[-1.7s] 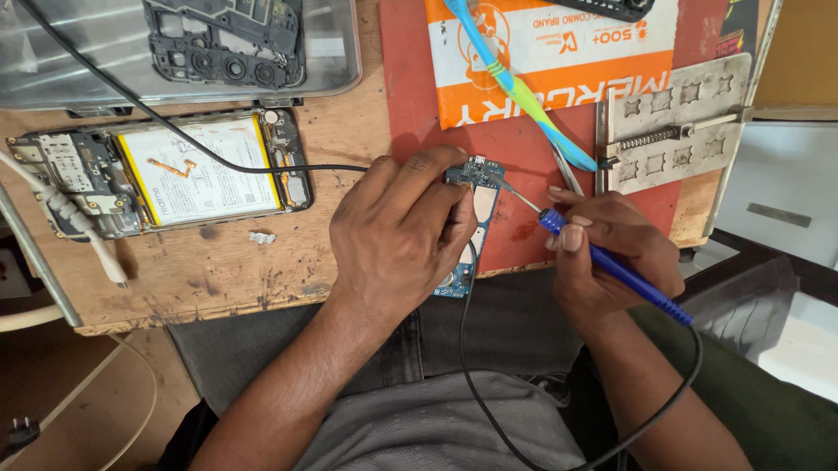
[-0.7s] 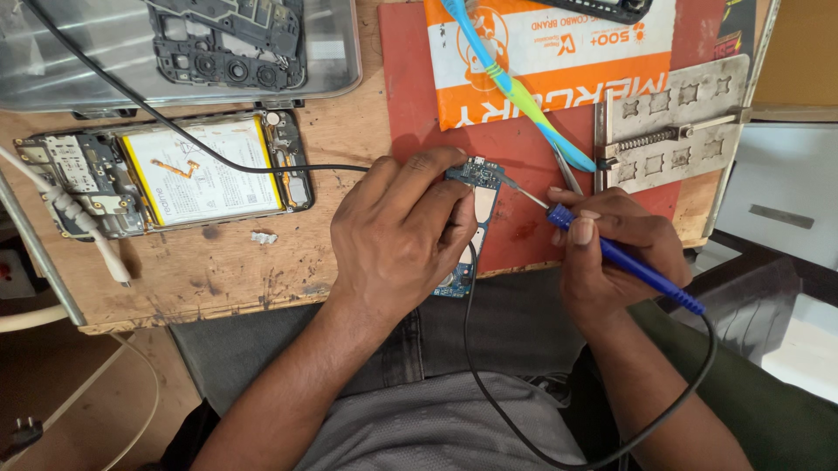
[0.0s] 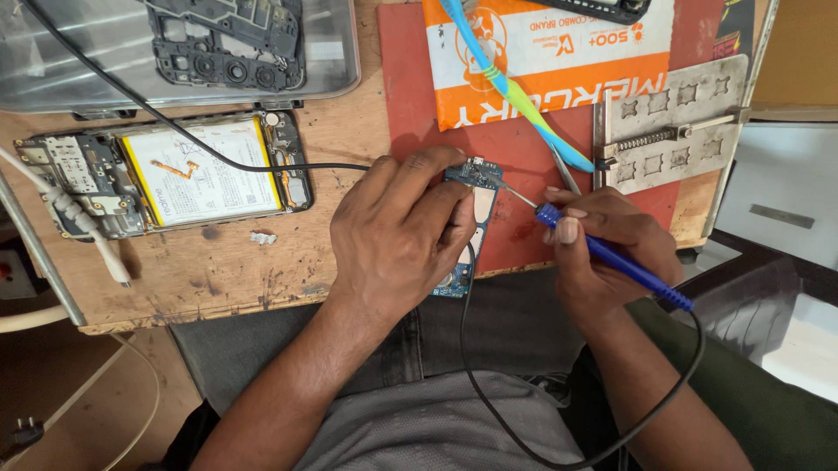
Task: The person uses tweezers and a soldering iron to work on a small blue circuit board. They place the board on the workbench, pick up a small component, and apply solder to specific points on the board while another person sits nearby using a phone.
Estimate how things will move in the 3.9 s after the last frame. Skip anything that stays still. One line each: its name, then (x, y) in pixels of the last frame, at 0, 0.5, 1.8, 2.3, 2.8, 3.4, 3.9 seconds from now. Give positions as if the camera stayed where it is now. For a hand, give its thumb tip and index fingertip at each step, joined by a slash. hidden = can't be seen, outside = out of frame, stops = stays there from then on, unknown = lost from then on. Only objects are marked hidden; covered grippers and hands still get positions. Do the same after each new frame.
left hand: (460, 190)/(456, 190) (461, 190)/(456, 190) (461, 185)/(458, 182) (456, 182)/(459, 175) stops

